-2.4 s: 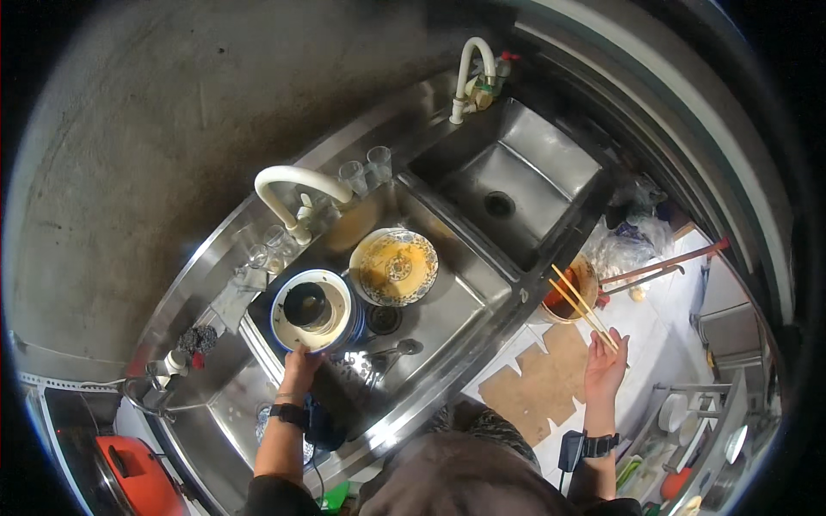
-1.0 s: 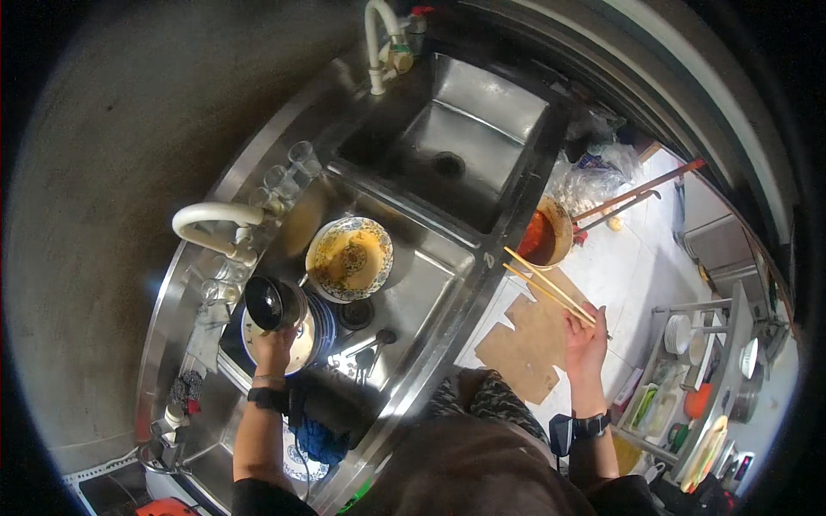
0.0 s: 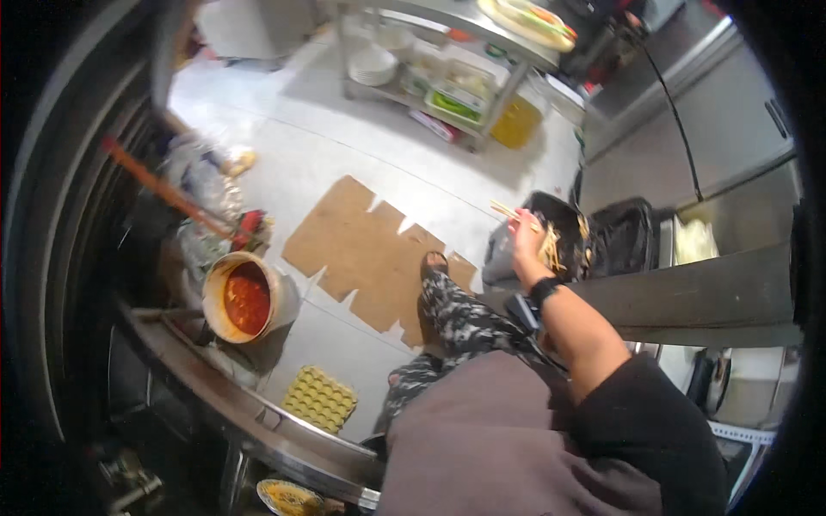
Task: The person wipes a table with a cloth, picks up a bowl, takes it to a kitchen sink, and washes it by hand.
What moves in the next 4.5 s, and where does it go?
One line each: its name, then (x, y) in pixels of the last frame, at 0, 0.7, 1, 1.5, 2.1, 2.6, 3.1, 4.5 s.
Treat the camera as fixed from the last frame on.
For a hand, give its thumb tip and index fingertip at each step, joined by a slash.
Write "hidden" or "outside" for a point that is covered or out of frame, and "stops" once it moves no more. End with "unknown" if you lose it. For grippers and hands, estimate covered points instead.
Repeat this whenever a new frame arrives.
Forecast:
left hand: (334, 453)/(335, 451) (325, 326)/(325, 329) (289, 236)/(288, 236) (233, 36)/(234, 30) (162, 69)/(165, 68) (99, 43)/(93, 49) (86, 70)/(87, 71) (78, 76)/(75, 79)
right hand: (525, 208)/(517, 208) (514, 249)/(517, 247) (443, 139)/(443, 141) (305, 17)/(302, 21) outside/(172, 3) outside (146, 18)/(147, 17) (121, 33)/(120, 36)

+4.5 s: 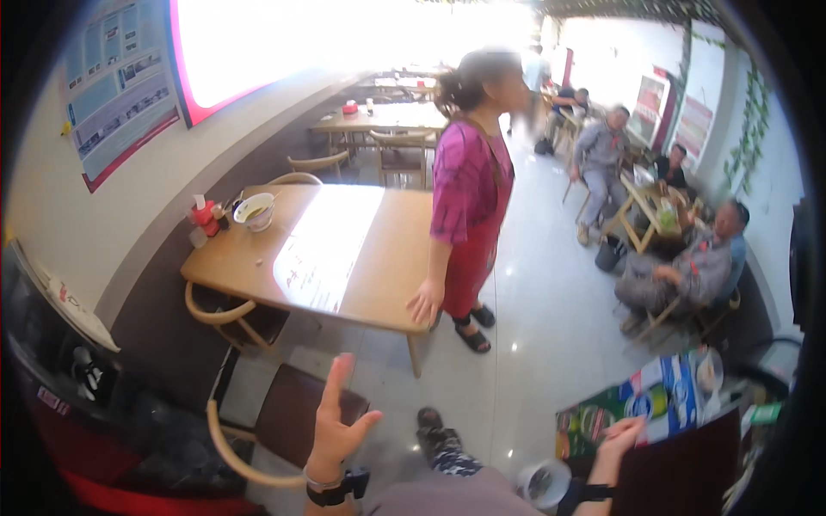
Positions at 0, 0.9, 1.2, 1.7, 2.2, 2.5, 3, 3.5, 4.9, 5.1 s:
white soup bowl with chopsticks: (256, 212) (256, 212) (258, 214) (267, 227) (310, 243) (337, 256) (358, 263) hidden hidden hidden
left hand: (366, 389)/(344, 363) (260, 237)/(270, 241) (253, 234)/(261, 236) (255, 255)/(262, 260) (291, 273)/(298, 275) (313, 283)/(321, 285) (338, 286)/(344, 286) (435, 258)/(441, 258) (475, 154)/(473, 152) (468, 175)/(464, 178)
right hand: (645, 415)/(629, 420) (504, 299)/(494, 301) (452, 282)/(440, 283) (473, 284)/(460, 286) (502, 318)/(487, 316) (551, 390)/(538, 383) (659, 380)/(646, 375) (644, 330)/(639, 336) (572, 208)/(572, 211) (521, 160)/(521, 164)

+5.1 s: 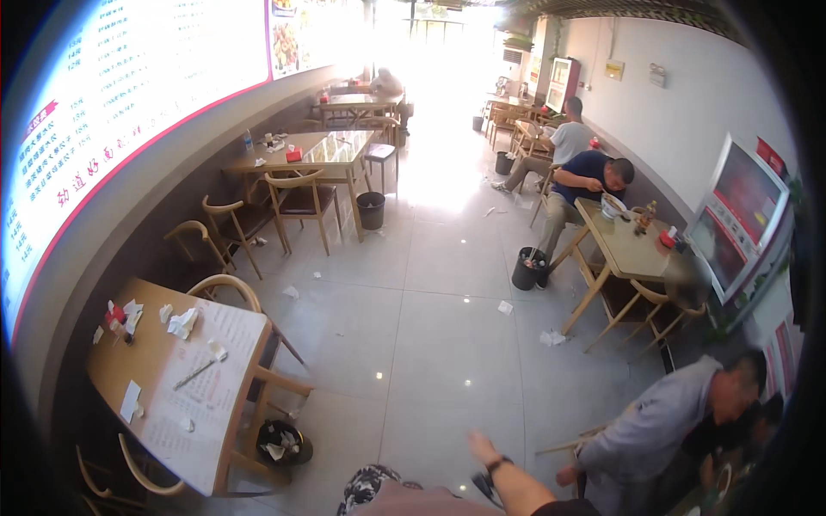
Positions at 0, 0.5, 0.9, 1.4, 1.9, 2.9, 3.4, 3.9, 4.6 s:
chopsticks in a printed wrapper: hidden (381, 123) (381, 123) (381, 123) (370, 124) hidden hidden (403, 113) (343, 116)
wooden chair with brown seat: (381, 151) (381, 151) (381, 151) (381, 151) (381, 151) (368, 140) (357, 128) stops
wooden chair with brown seat: hidden (351, 120) (351, 120) (351, 120) (351, 120) (351, 120) (351, 120) (327, 123) (318, 133)
left hand: outside/(302, 515) (352, 307)/(354, 307) (389, 173)/(389, 178) (373, 168)/(369, 167) (362, 165)/(360, 166) (373, 139)/(372, 145) (388, 124)/(390, 127) (402, 118)/(405, 120) (353, 131)/(354, 132)
right hand: (467, 435)/(469, 431) (520, 370)/(521, 373) (509, 270)/(514, 273) (471, 164)/(470, 167) (472, 159)/(473, 162) (388, 152)/(388, 156) (345, 129)/(347, 134) (342, 140)/(343, 140) (336, 146)/(341, 151)

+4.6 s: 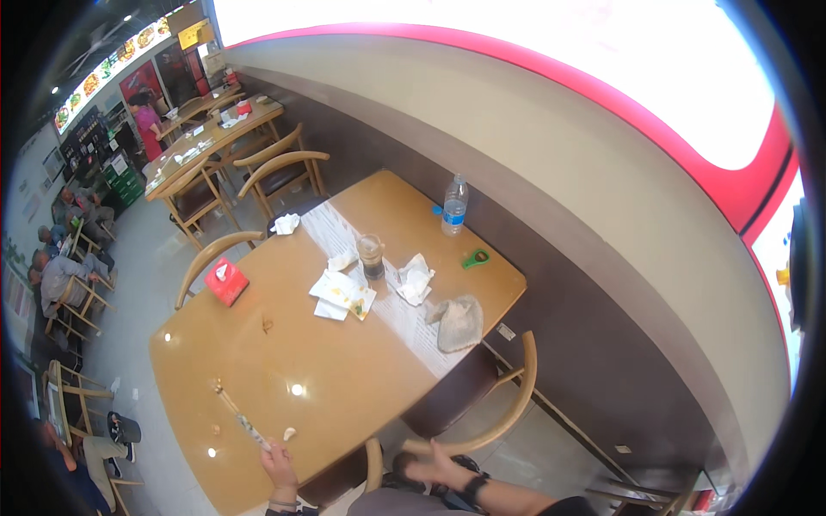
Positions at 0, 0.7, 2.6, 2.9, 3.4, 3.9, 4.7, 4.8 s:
chopsticks in a printed wrapper: (241, 417) hidden (248, 496) (250, 499) (270, 260) (273, 369) outside outside
plastic water bottle with blue label: (454, 205) (463, 208) (456, 208) (455, 209) (365, 283) (348, 415) outside outside
left hand: (268, 439)/(272, 445) outside (294, 498)/(305, 500) (295, 499)/(306, 501) (361, 362)/(317, 336) (364, 428)/(322, 408) outside outside
right hand: (428, 438)/(415, 447) (431, 220)/(435, 221) (462, 183)/(457, 174) (463, 187)/(456, 177) (391, 262)/(374, 246) (341, 394)/(344, 375) (292, 464)/(301, 461) (295, 463)/(304, 460)

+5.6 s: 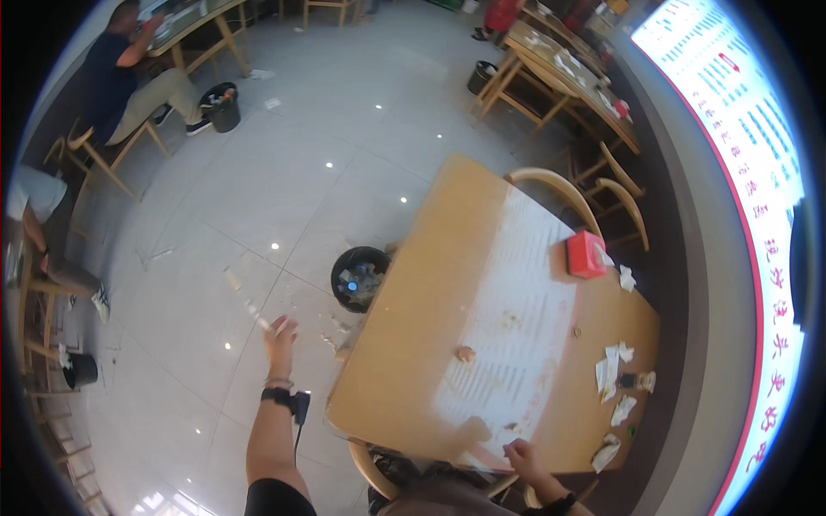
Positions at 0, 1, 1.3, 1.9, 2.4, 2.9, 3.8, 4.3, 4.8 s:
chopsticks in a printed wrapper: (250, 303) (577, 337) (638, 335) (674, 334) (682, 348) (630, 351) (526, 425) (492, 444) (463, 457)
red tissue box: (587, 255) (615, 298) (676, 379) (649, 393) stops
glass vinegar cruet: (636, 382) (636, 382) (636, 382) (653, 368) (664, 373) stops
crumpled white napkin: (622, 410) (622, 410) (622, 410) (622, 410) (622, 410) (622, 408) (614, 360) (620, 351) (605, 347)
flat stained white napkins: (609, 370) (609, 370) (609, 370) (609, 370) (609, 370) (609, 370) (612, 353) (622, 350) (596, 356)
left hand: (291, 321)/(282, 316) (445, 449)/(435, 439) (614, 407)/(620, 372) (650, 366)/(658, 352) (662, 376)/(667, 361) (617, 390)/(614, 382) (528, 455)/(521, 463) (505, 465)/(499, 471) (485, 477)/(477, 475)
right hand: (505, 445)/(507, 450) (592, 314)/(611, 298) (655, 392)/(675, 381) (632, 423)/(643, 413) (616, 438)/(619, 430) (606, 411)/(614, 401) (595, 372)/(600, 359) (606, 364)/(611, 351) (599, 356)/(597, 344)

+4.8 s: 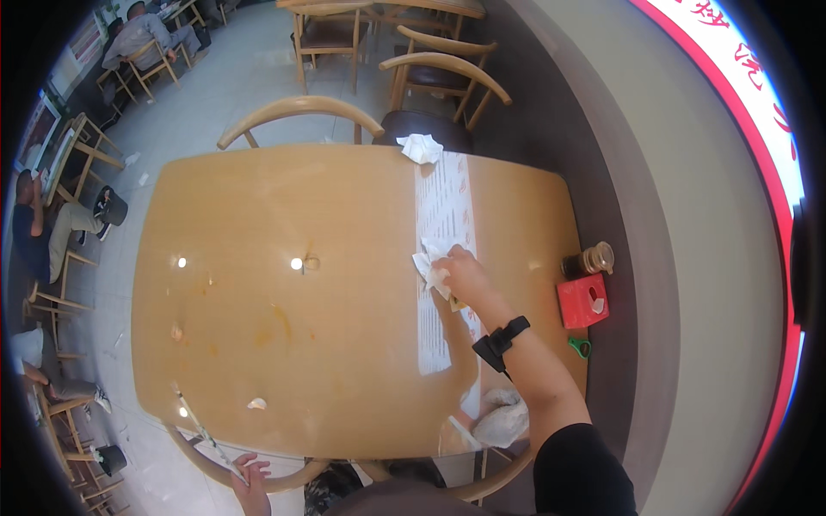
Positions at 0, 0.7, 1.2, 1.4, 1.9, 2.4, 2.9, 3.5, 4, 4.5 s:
chopsticks in a printed wrapper: (206, 436) (186, 467) (219, 484) (209, 491) (179, 443) (234, 305) (306, 376) (314, 402) (176, 365) (117, 370)
crumpled white napkin: (435, 263) (429, 157) (338, 229) (306, 263) (293, 326) (413, 387) (429, 408) (387, 369) (332, 343) (251, 280)
flat stained white napkins: (441, 279) (435, 174) (355, 249) (324, 288) (303, 329) (400, 413) (414, 429) (384, 393) (325, 370) (254, 306)
crumpled white napkin: (421, 148) (426, 147) (332, 219) (300, 262) (286, 321) (422, 377) (437, 397) (390, 358) (339, 331) (257, 269)
left hand: (253, 463)/(250, 460) (244, 504)/(245, 497) (256, 495)/(256, 489) (253, 508)/(252, 501) (199, 473)/(207, 480) (207, 329)/(210, 323) (280, 398)/(276, 388) (273, 402)/(269, 400) (199, 399)/(204, 405) (139, 396)/(143, 398)
right hand: (450, 277)/(437, 262) (432, 159)/(433, 145) (353, 228)/(343, 215) (313, 266)/(304, 256) (302, 333)/(286, 324) (415, 395)/(424, 382) (433, 412)/(442, 401) (399, 384)/(401, 360) (340, 358)/(337, 339) (267, 292)/(262, 275)

